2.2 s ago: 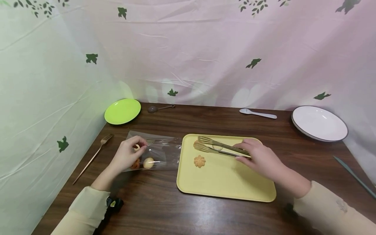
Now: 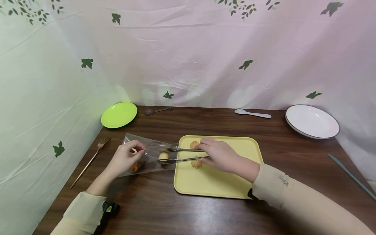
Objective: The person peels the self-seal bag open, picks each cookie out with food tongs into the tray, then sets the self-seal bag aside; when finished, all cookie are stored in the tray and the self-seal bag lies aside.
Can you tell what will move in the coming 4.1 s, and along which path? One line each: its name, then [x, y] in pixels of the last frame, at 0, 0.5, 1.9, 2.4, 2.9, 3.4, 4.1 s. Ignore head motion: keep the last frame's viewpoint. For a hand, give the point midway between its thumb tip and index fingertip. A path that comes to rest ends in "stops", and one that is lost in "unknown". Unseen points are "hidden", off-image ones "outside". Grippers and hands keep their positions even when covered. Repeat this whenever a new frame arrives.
metal food tongs: [186, 155] [219, 152] [233, 162] [236, 160] [235, 165] [237, 158] [239, 159]
round plain cookie: [164, 157] [193, 151] [210, 159] [213, 161] [213, 161] [214, 155] [213, 160]
right hand: [200, 157] [234, 157] [249, 168] [254, 168] [253, 169] [256, 164] [257, 165]

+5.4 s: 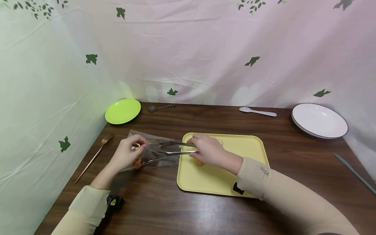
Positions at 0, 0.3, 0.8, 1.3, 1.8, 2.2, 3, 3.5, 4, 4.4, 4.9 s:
metal food tongs: [179, 148] [174, 148] [164, 150] [157, 148] [156, 148] [163, 149] [201, 152] [241, 151] [258, 151] [249, 147] [199, 153]
round plain cookie: [136, 146] [136, 146] [136, 146] [136, 146] [142, 148] [146, 149] [178, 151] [215, 146] [233, 145] stops
right hand: [191, 151] [187, 149] [176, 150] [169, 151] [168, 151] [175, 151] [217, 157] [260, 160] [276, 161] [267, 156] [215, 157]

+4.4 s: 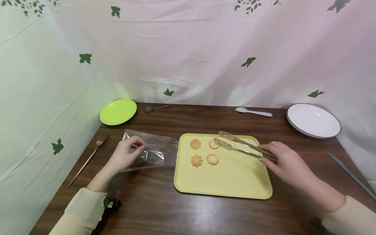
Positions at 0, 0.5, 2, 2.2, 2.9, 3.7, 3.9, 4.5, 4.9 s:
metal food tongs: [246, 147] [196, 153] [154, 154] [158, 153] [166, 153] [166, 153] [171, 152] [206, 151] [250, 159]
brown pretzel-shaped cookie: [133, 163] [133, 163] hidden hidden hidden [148, 155] [152, 153] [182, 148] [224, 154]
right hand: [263, 156] [212, 157] [164, 155] [168, 154] [180, 152] [180, 154] [187, 153] [223, 155] [270, 168]

